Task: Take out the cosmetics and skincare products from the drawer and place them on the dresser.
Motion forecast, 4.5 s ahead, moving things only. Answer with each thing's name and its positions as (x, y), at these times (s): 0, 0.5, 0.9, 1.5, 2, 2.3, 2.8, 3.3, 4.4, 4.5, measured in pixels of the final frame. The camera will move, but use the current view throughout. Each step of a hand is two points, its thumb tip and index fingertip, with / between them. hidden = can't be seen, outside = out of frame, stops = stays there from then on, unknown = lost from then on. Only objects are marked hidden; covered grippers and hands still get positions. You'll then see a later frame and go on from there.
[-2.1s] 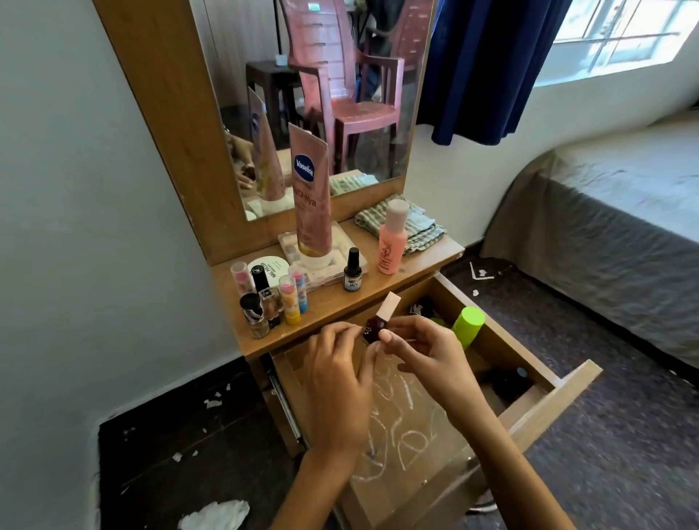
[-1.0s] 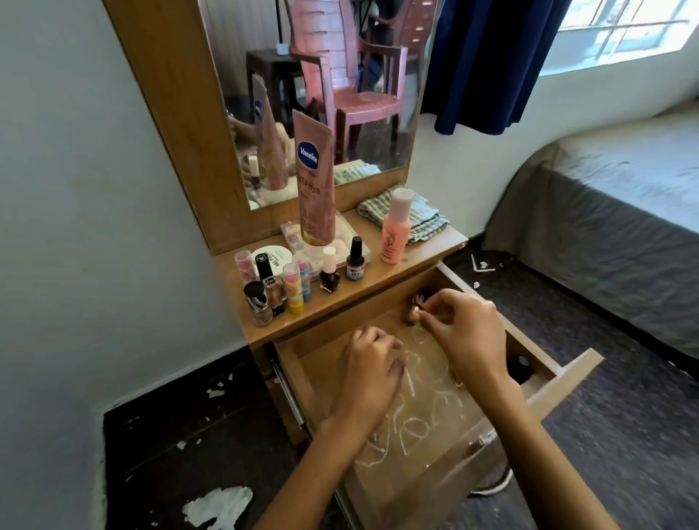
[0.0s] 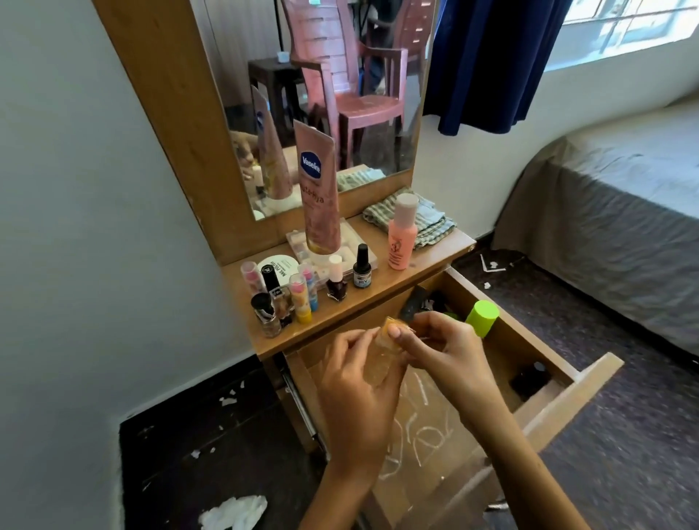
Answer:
yellow nail polish with black cap: (393, 328) (338, 290) (330, 285) stops
lime green cylindrical bottle: (479, 320) (479, 320) (479, 320) (486, 308) (452, 337) (408, 285) (393, 257) (384, 259) (382, 253) (382, 253)
left hand: (412, 349)/(384, 320) (368, 359)/(355, 330) (370, 357)/(357, 328) (421, 355)/(418, 336) (414, 357)/(409, 319) (411, 354)/(383, 298) (411, 344)/(378, 290) (411, 355)/(383, 302) (409, 345)/(387, 298) (410, 341)/(388, 297)
right hand: (389, 331)/(398, 325) (326, 304)/(341, 283) (327, 302)/(344, 293) (464, 329)/(467, 308) (447, 327)/(442, 310) (403, 279)/(410, 256) (386, 246)/(391, 230) (381, 271)/(392, 234) (445, 318)/(443, 315) (437, 332)/(446, 317)

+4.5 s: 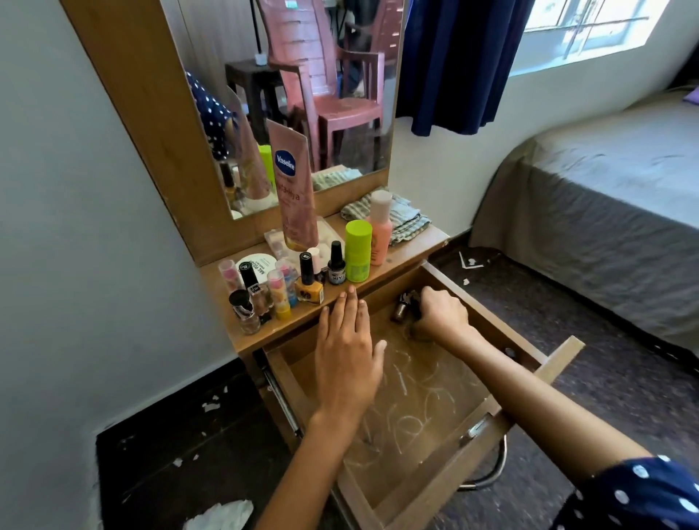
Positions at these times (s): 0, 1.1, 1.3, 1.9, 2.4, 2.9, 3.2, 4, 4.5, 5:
small clear bottle with black cap: (401, 308) (401, 308) (401, 308) (401, 308) (401, 308) (459, 389) (453, 366) (335, 309) (222, 330) (211, 323)
left hand: (387, 333)/(364, 291) (347, 331)/(332, 296) (348, 330)/(333, 296) (354, 333)/(340, 301) (425, 374)/(416, 355) (463, 393)/(448, 378) (458, 375)/(440, 369) (354, 337)/(354, 330) (279, 342)/(261, 318) (244, 330)/(221, 317)
right hand: (414, 325)/(422, 310) (328, 291)/(350, 273) (330, 292)/(349, 287) (341, 300)/(348, 293) (433, 332)/(432, 323) (445, 339)/(445, 335) (452, 330)/(443, 326) (356, 334)/(355, 290) (294, 325)/(288, 301) (317, 327)/(312, 334)

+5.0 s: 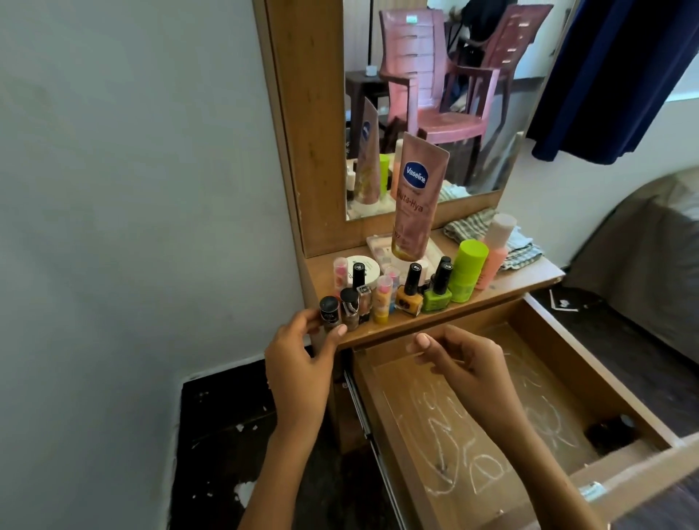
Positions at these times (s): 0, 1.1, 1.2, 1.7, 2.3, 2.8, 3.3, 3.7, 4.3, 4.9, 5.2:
small clear bottle with black cap: (330, 314) (335, 297) stops
small dark bottle with black cap: (612, 433) (612, 433) (612, 433) (588, 414) (561, 392) (346, 330) (341, 321) (344, 317) (342, 322) (346, 315) (346, 315)
left hand: (346, 326)/(326, 308) (418, 358)/(416, 343) (459, 365)/(465, 358) (584, 416)/(589, 402) (571, 394)/(557, 383) (351, 334)/(338, 321) (347, 319)/(337, 310) (355, 322)/(344, 312) (356, 336)/(338, 318) stops
right hand: (421, 339)/(411, 344) (449, 355)/(448, 353) (471, 366)/(472, 356) (610, 390)/(604, 376) (592, 365)/(585, 352) (433, 360)/(430, 359) (432, 372)/(428, 367) (432, 373)/(427, 370) (431, 373)/(426, 372) (429, 375)/(424, 372) (395, 328)/(399, 325)

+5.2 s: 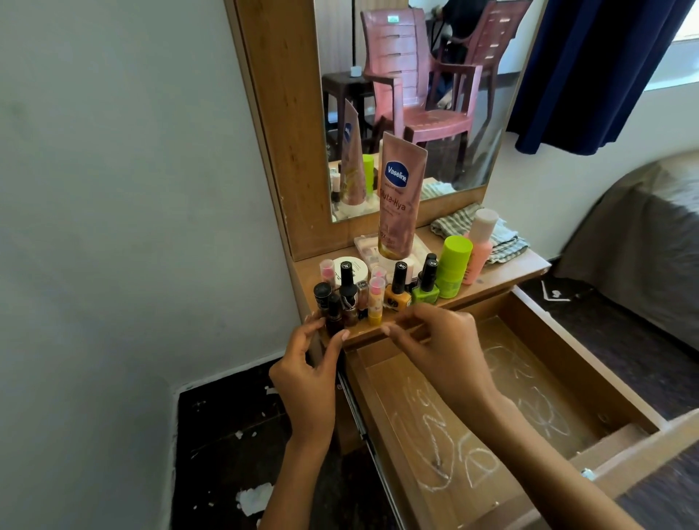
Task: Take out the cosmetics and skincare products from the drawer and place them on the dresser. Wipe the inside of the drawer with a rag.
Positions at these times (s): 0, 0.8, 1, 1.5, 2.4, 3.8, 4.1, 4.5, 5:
green and white checked rag: (495, 236) (495, 236) (495, 236) (520, 252) (547, 344) (467, 355) (467, 354) (408, 380) (425, 377)
left hand: (347, 335)/(328, 318) (458, 376)/(453, 357) (514, 366)/(485, 311) (522, 343)/(490, 287) (406, 413)/(394, 357) (412, 438)/(373, 356) (411, 437)/(373, 355) (411, 437)/(377, 355) (431, 389)/(416, 340)
right hand: (383, 328)/(388, 325) (484, 336)/(484, 329) (523, 284)/(513, 271) (495, 280)/(505, 260) (571, 319)/(553, 316) (460, 387)/(446, 346) (453, 383)/(449, 340) (402, 436)/(385, 382) (395, 440)/(372, 400)

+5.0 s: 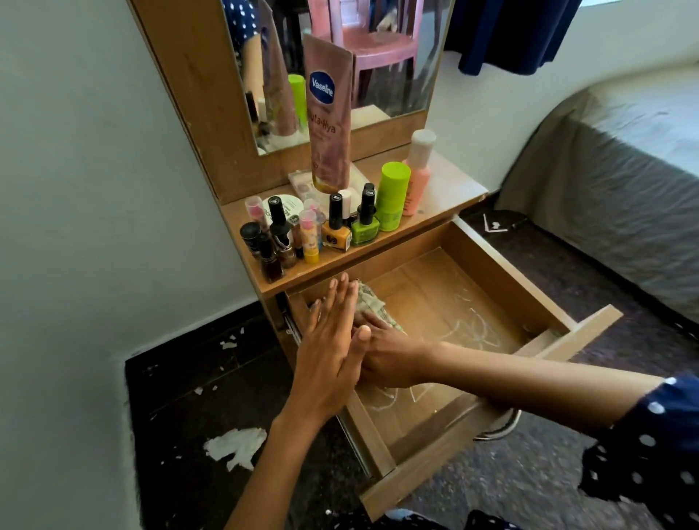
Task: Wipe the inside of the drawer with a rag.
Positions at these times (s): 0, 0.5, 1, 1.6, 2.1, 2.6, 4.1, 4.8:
green and white checked rag: (369, 311) (398, 295) (380, 302) (423, 283) (445, 285) (438, 277) (444, 289) (362, 345)
left hand: (370, 320)/(356, 276) (351, 326)/(333, 282) (352, 328)/(333, 285) (396, 314)/(388, 275) (394, 314)/(387, 282) (388, 313)/(379, 281) (348, 333)/(318, 294) (336, 336)/(318, 296)
right hand: (344, 373)/(320, 339) (388, 328)/(374, 291) (381, 331)/(360, 298) (388, 309)/(403, 274) (411, 290)/(443, 259) (402, 283)/(432, 250) (411, 296)/(438, 264) (360, 346)/(336, 337)

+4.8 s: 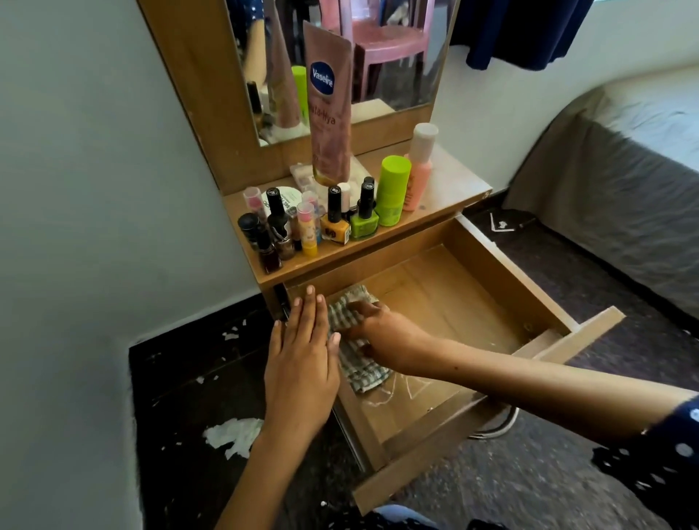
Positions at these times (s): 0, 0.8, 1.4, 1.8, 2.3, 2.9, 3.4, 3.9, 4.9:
green and white checked rag: (358, 339) (436, 359) (385, 382) (379, 368) (371, 350) (389, 378) (407, 365) (408, 358) (467, 329)
left hand: (332, 329)/(316, 289) (334, 331)/(315, 291) (332, 330)/(314, 291) (334, 331)/(316, 292) (335, 332)/(316, 292) (335, 329)/(318, 290) (357, 319)/(343, 284) (358, 320)/(344, 284) (376, 305)/(369, 288)
right hand: (357, 340)/(333, 330) (436, 379)/(425, 345) (379, 402)/(351, 363) unknown

